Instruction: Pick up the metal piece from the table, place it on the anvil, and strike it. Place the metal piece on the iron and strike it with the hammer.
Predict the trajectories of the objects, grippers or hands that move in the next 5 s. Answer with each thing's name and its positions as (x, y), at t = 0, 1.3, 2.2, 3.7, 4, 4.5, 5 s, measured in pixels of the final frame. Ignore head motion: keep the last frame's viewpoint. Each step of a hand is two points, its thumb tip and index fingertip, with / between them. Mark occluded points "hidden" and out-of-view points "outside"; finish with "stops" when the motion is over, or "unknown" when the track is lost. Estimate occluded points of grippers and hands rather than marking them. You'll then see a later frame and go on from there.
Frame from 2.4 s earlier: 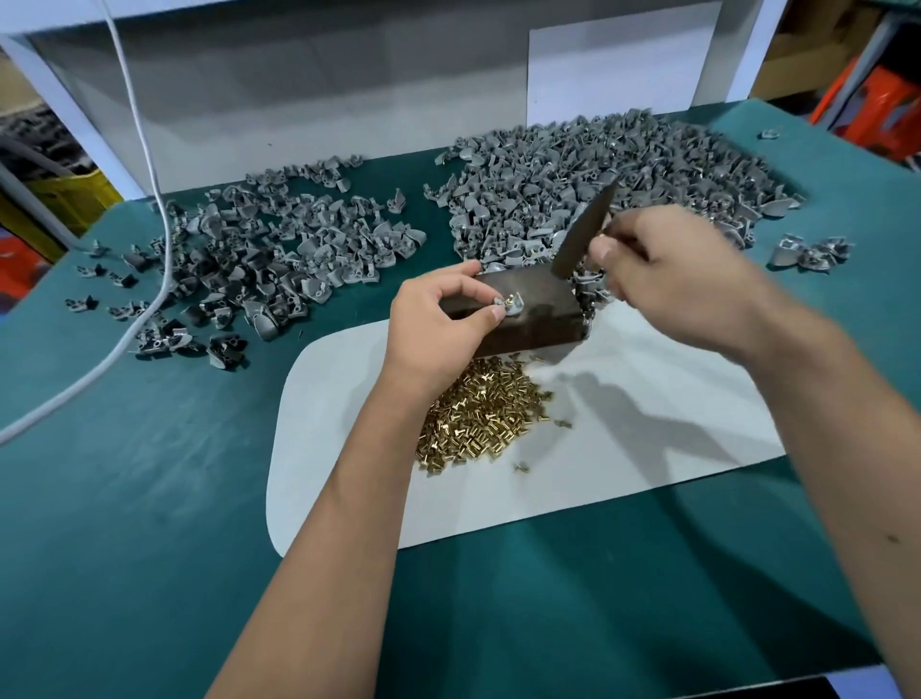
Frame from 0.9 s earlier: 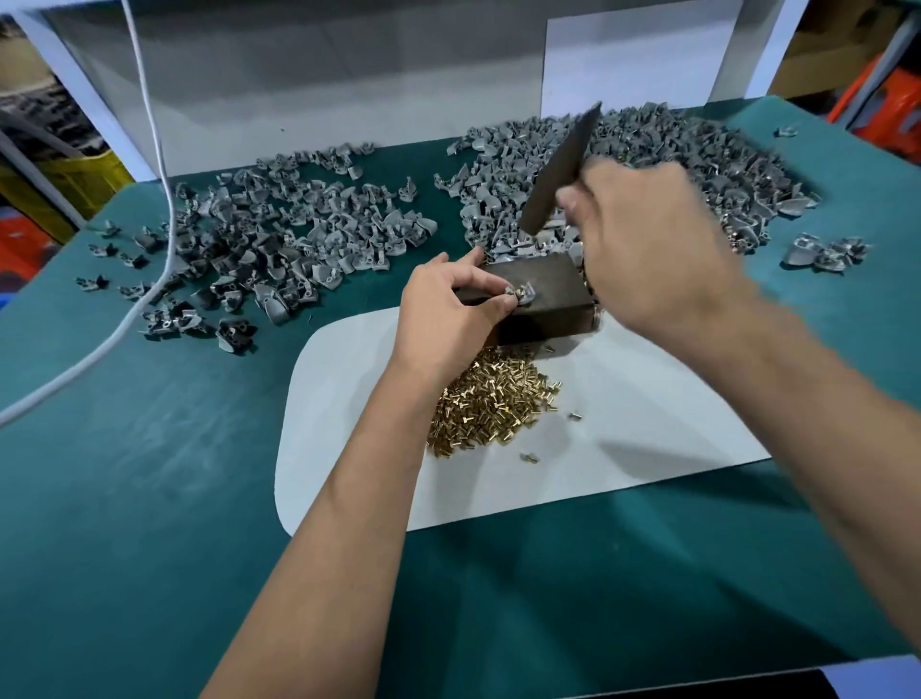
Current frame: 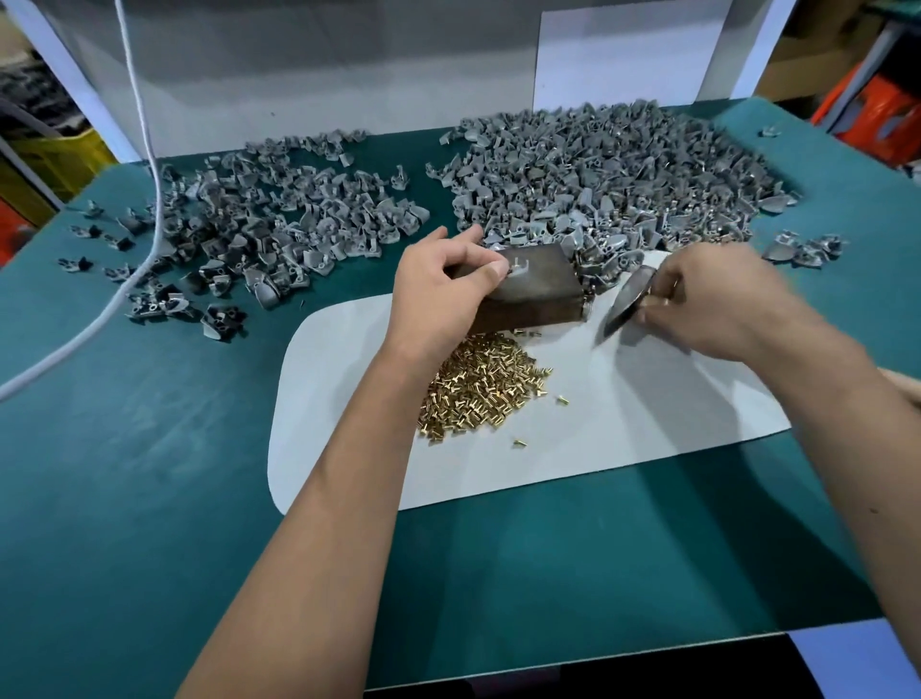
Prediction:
wooden-handled hammer: (627, 301) (717, 338) stops
small grey metal piece: hidden hidden (380, 288) (501, 263) (504, 257) (513, 257) (524, 265)
left hand: (502, 271)/(512, 269) (292, 309)/(315, 281) (377, 290)/(371, 275) (508, 288)/(495, 253) (505, 281)/(500, 245) (511, 281)/(507, 254) (531, 284)/(527, 252)
right hand: (643, 315)/(666, 322) (378, 330)/(381, 315) (385, 357)/(398, 363) (515, 256)/(511, 241) (519, 257)/(515, 242) (524, 260)/(532, 238) (542, 267)/(541, 254)

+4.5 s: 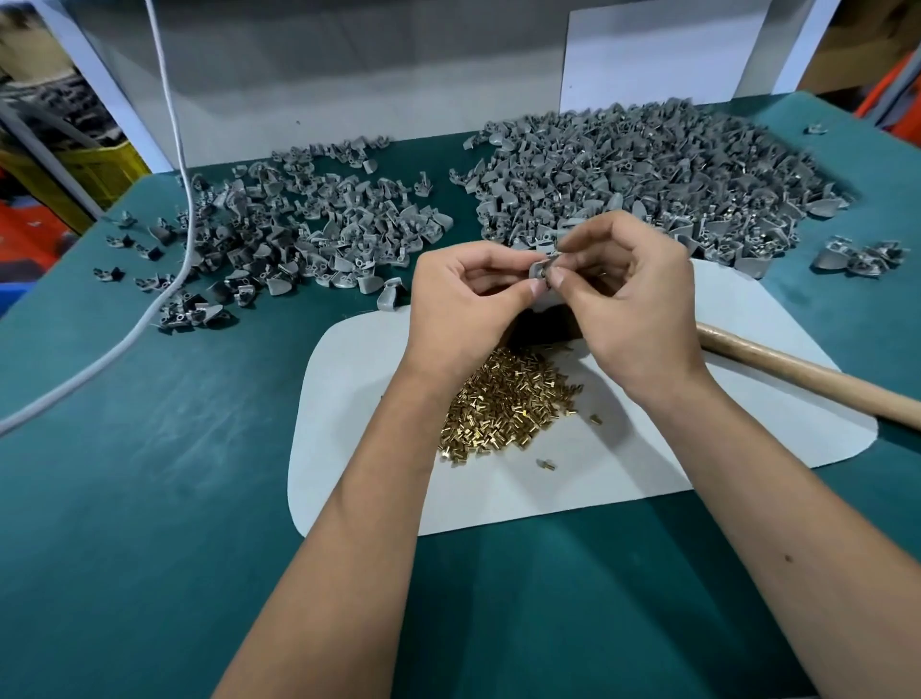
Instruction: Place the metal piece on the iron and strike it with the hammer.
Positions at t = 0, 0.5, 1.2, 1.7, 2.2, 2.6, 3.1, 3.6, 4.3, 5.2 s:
wooden-handled hammer: (768, 359) (768, 359) (768, 359) (768, 359) (768, 359) (768, 359) (662, 327) (673, 253) (595, 209) (564, 221)
small grey metal piece: (541, 270) (553, 278) (542, 265) (546, 253) (543, 254) (547, 266) (547, 291) stops
left hand: (539, 294)/(535, 266) (560, 297)/(557, 264) (548, 298)/(540, 245) (544, 281)/(537, 241) (543, 289)/(538, 255) (552, 299)/(543, 269) (545, 297)/(540, 276) (532, 297)/(532, 281) stops
right hand: (553, 273)/(562, 249) (572, 280)/(572, 267) (559, 263)/(555, 249) (565, 258)/(562, 257) (559, 258)/(554, 260) (565, 272)/(555, 270) (646, 296)/(658, 291) (683, 266)/(696, 294) (597, 224)/(613, 262) (573, 226)/(592, 251)

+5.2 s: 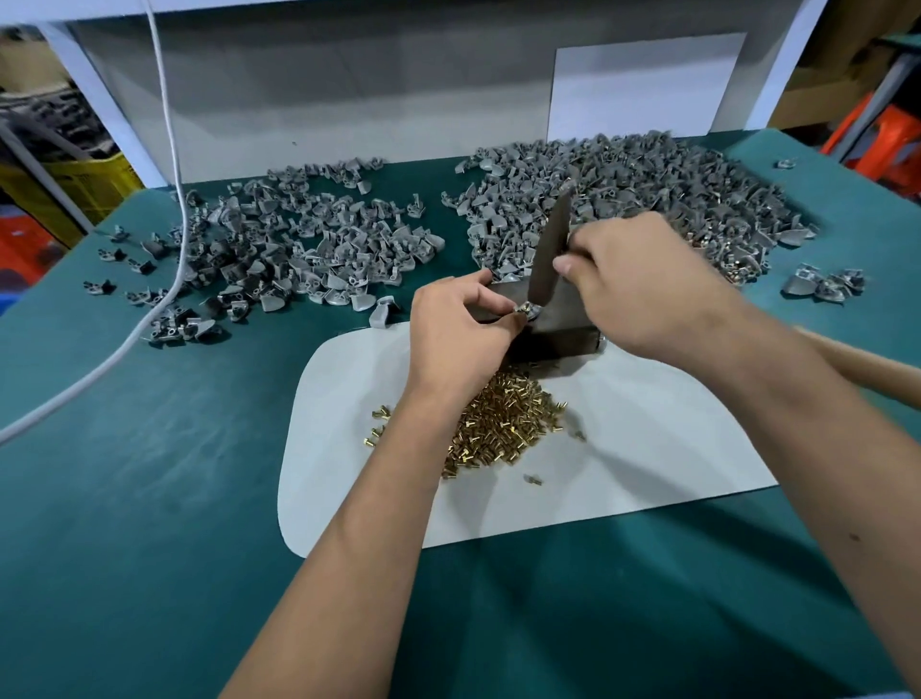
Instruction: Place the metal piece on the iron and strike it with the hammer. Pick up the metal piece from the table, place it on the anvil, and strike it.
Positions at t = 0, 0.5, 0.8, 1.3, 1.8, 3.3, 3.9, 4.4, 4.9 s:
wooden-handled hammer: (551, 249) (581, 178) (582, 176) (575, 176) (549, 260) (741, 393) stops
small grey metal piece: hidden hidden hidden hidden hidden hidden hidden (376, 264) (508, 280)
left hand: (519, 318)/(520, 307) (519, 316)/(518, 307) (517, 315)/(516, 306) (519, 318)/(518, 307) (522, 318)/(527, 308) (383, 324)/(394, 310) (342, 286)/(333, 290) (385, 280)/(367, 265) (512, 307)/(498, 272)
right hand: (560, 252)/(577, 276) (569, 202)/(573, 221) (579, 185)/(579, 209) (565, 196)/(572, 218) (548, 263)/(568, 284) (512, 238)/(561, 239) (361, 407)/(373, 391) (402, 347)/(408, 345) (541, 294)/(528, 279)

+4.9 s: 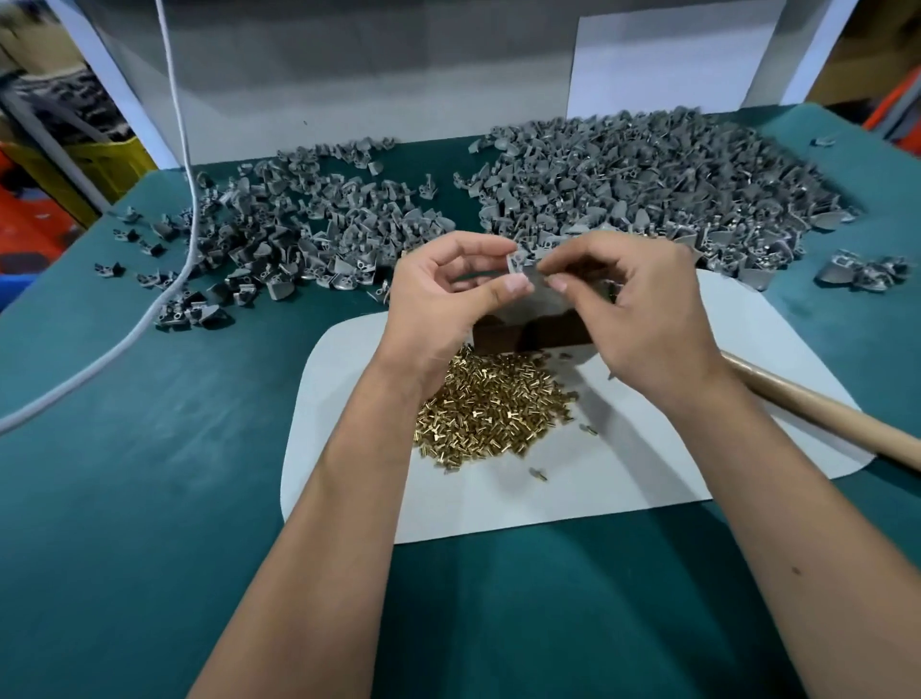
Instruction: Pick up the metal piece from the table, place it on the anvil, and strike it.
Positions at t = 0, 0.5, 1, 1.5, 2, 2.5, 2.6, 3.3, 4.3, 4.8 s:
wooden-handled hammer: (789, 395) (789, 395) (789, 395) (789, 395) (789, 395) (789, 395) (789, 395) (653, 338) (582, 254) (598, 217)
small grey metal piece: (520, 264) (533, 269) (536, 273) (531, 271) (544, 262) (547, 269) (548, 270) (548, 299) stops
left hand: (524, 292)/(509, 255) (523, 298)/(519, 261) (529, 305)/(522, 268) (529, 299)/(520, 263) (535, 293)/(529, 256) (549, 305)/(534, 277) (548, 308)/(536, 280) (534, 294)/(534, 282) (528, 304)/(531, 296) (529, 304)/(532, 298)
right hand: (554, 278)/(541, 262) (542, 279)/(570, 242) (550, 281)/(569, 252) (549, 281)/(556, 267) (566, 258)/(563, 256) (570, 265)/(567, 264) (569, 269)/(566, 268) (645, 318)/(671, 318) (587, 243)/(597, 261) (602, 216)/(611, 234)

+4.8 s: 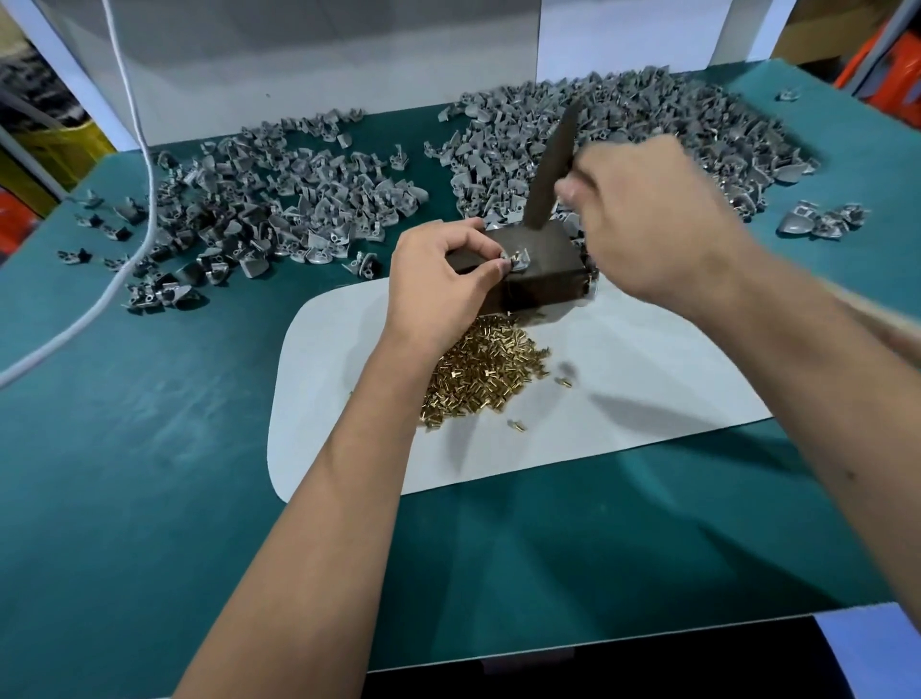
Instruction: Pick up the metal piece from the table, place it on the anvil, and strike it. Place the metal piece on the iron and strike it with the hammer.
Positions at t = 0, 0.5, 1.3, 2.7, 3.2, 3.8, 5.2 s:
wooden-handled hammer: (554, 164) (536, 203) (594, 197) (677, 306) stops
small grey metal piece: hidden hidden hidden hidden hidden (418, 250) (494, 232)
left hand: (502, 266)/(505, 259) (502, 266)/(502, 258) (502, 265)/(506, 259) (367, 280)/(387, 269) (389, 262)/(390, 236) (410, 245)/(406, 246) (478, 251)/(486, 221)
right hand: (566, 171)/(576, 190) (542, 212)/(560, 232) (587, 214)/(610, 221) (390, 381)/(404, 342) (418, 353)/(426, 340) (430, 335)/(450, 326) (507, 233)/(511, 208)

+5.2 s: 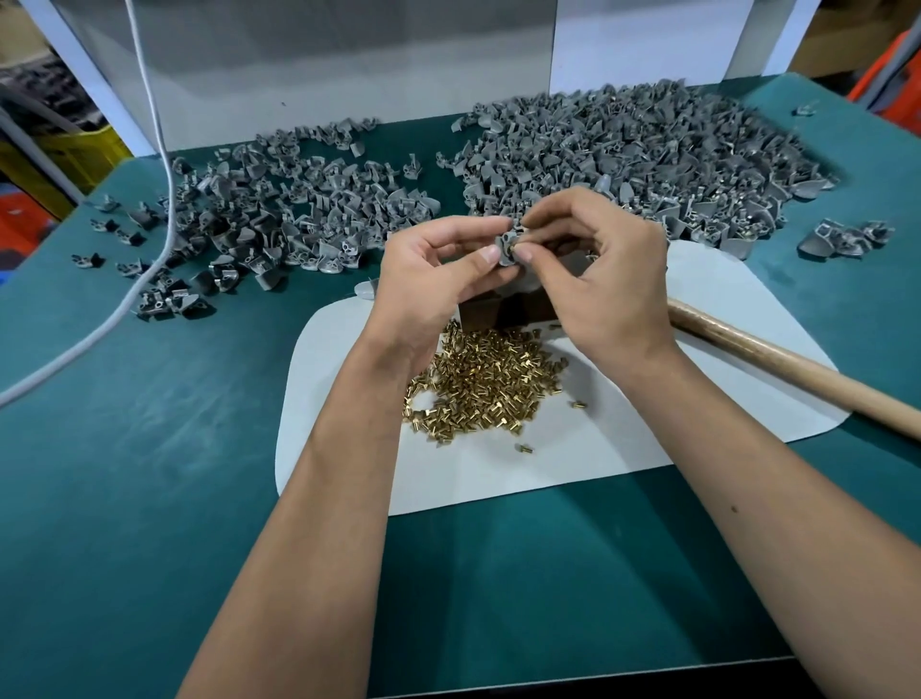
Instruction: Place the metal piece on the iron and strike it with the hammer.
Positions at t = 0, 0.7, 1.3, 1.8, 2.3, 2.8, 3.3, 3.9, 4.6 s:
wooden-handled hammer: (745, 346) (745, 346) (745, 346) (745, 346) (745, 346) (745, 346) (650, 298) (687, 219) (597, 180)
small grey metal piece: (509, 245) (516, 249) (512, 242) (532, 229) (530, 232) (529, 244) (530, 259) (539, 272) (540, 269)
left hand: (492, 263)/(501, 233) (510, 275)/(508, 246) (498, 260)/(506, 238) (527, 265)/(519, 233) (524, 268)/(519, 246) (533, 273)/(520, 249) (513, 261)/(524, 246) (525, 271)/(526, 262) (521, 272)/(525, 271)
right hand: (523, 246)/(528, 222) (537, 261)/(540, 254) (531, 240)/(527, 231) (551, 225)/(548, 228) (548, 232)/(543, 231) (545, 237)/(537, 239) (611, 264)/(620, 265) (678, 238)/(688, 264) (579, 187)/(592, 209)

